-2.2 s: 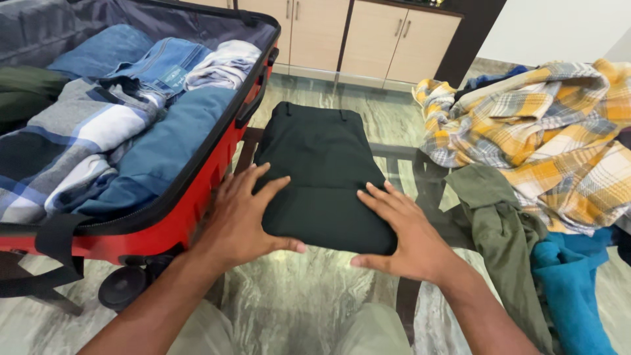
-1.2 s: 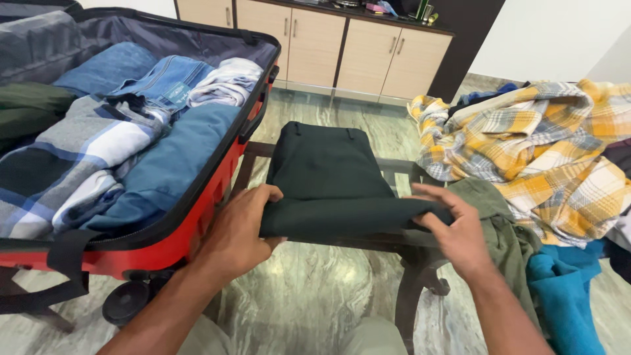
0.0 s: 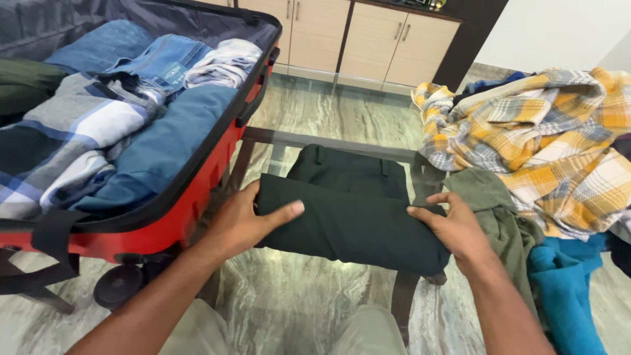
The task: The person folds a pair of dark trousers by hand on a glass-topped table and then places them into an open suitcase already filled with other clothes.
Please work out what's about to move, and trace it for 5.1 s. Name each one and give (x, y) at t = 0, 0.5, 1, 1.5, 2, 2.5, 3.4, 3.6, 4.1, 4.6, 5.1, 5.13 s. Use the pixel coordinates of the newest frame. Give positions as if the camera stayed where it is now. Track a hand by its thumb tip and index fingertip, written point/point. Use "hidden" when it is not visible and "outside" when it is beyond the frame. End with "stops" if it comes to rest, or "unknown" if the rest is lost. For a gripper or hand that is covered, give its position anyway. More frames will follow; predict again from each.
dark trousers: (345, 215) (348, 210) (344, 193) (341, 179) (342, 184) (345, 184) (353, 182) (351, 182) (345, 185) (343, 180) (335, 183) (335, 182)
left hand: (295, 202)/(273, 193) (286, 243)/(238, 234) (273, 217)/(248, 209) (274, 204)/(257, 199) (255, 192)/(249, 191) (274, 196)/(250, 181) (350, 193)/(347, 170) (347, 197)/(344, 177) (353, 202)/(368, 179) (350, 203)/(368, 187) (351, 202)/(357, 202) (351, 203)/(355, 204)
right hand: (412, 211)/(428, 202) (438, 247)/(458, 259) (409, 246)/(421, 251) (401, 234)/(414, 235) (406, 237)/(412, 238) (419, 210)/(435, 208) (349, 235)/(367, 186) (356, 218)/(367, 188) (357, 149)/(354, 131) (352, 156)/(350, 155) (363, 186)/(349, 167) (364, 189)/(349, 167)

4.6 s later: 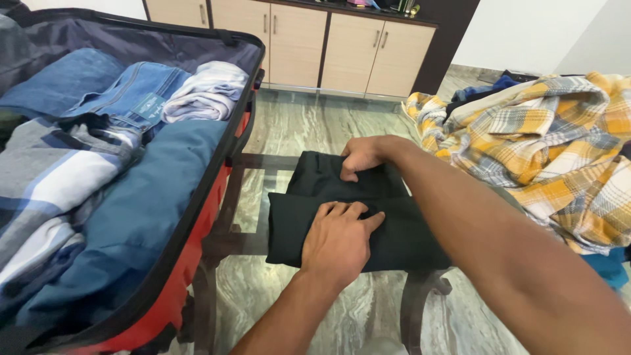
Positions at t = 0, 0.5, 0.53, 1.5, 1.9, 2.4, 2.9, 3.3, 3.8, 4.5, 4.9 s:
dark trousers: (350, 207) (343, 214) (344, 213) (373, 238) (377, 253) (373, 246) (373, 250) (379, 251) (370, 268) (360, 263) (350, 270)
left hand: (363, 236)/(380, 216) (363, 234)/(368, 232) (362, 235)/(366, 234) (374, 264)/(366, 205) (370, 301)/(358, 227) (364, 280)/(349, 224) (355, 269)/(346, 228) (338, 242)/(319, 225) (352, 258)/(317, 212) (342, 264)/(312, 225) (343, 272)/(318, 218)
right hand: (356, 179)/(352, 176) (376, 216)/(359, 196) (376, 220)/(358, 197) (380, 269)/(383, 214) (420, 308)/(412, 215) (429, 289)/(428, 226) (444, 311)/(421, 230) (440, 273)/(415, 230) (423, 222)/(409, 236) (399, 243)/(429, 225) (375, 248)/(384, 213)

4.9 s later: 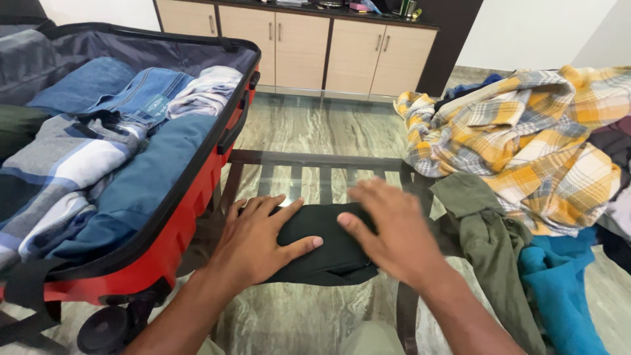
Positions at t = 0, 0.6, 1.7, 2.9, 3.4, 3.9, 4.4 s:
dark trousers: (323, 244) (326, 242) (331, 236) (335, 247) (330, 258) (321, 254) (313, 241)
left hand: (316, 244)/(299, 200) (311, 240)/(298, 205) (278, 216)/(237, 213) (293, 222)/(260, 206) (316, 240)/(295, 228) (309, 226)/(302, 240) (312, 231)/(318, 227)
right hand: (344, 223)/(355, 194) (355, 220)/(357, 198) (394, 214)/(396, 214) (405, 239)/(434, 263) (360, 220)/(357, 228) (340, 231)/(339, 224) (336, 231)/(334, 217)

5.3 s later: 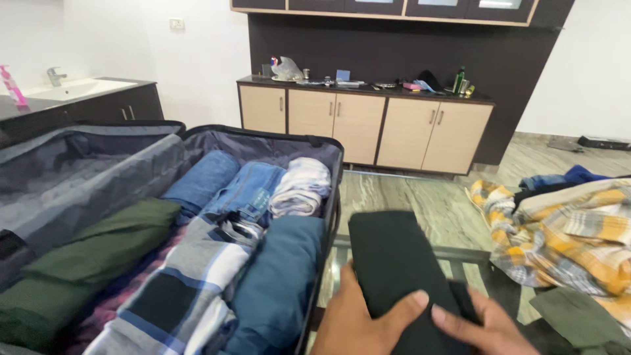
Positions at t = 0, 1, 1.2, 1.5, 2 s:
dark trousers: (404, 286) (271, 192) (272, 194) (271, 202) (274, 199)
left hand: (416, 301)/(367, 255) (275, 179)/(269, 178) (273, 183)/(252, 171) (278, 166)/(273, 156) (279, 192)/(277, 176)
right hand: (437, 306)/(434, 284) (282, 175)/(297, 173) (284, 176)/(309, 155) (284, 172)/(291, 155) (281, 189)/(284, 173)

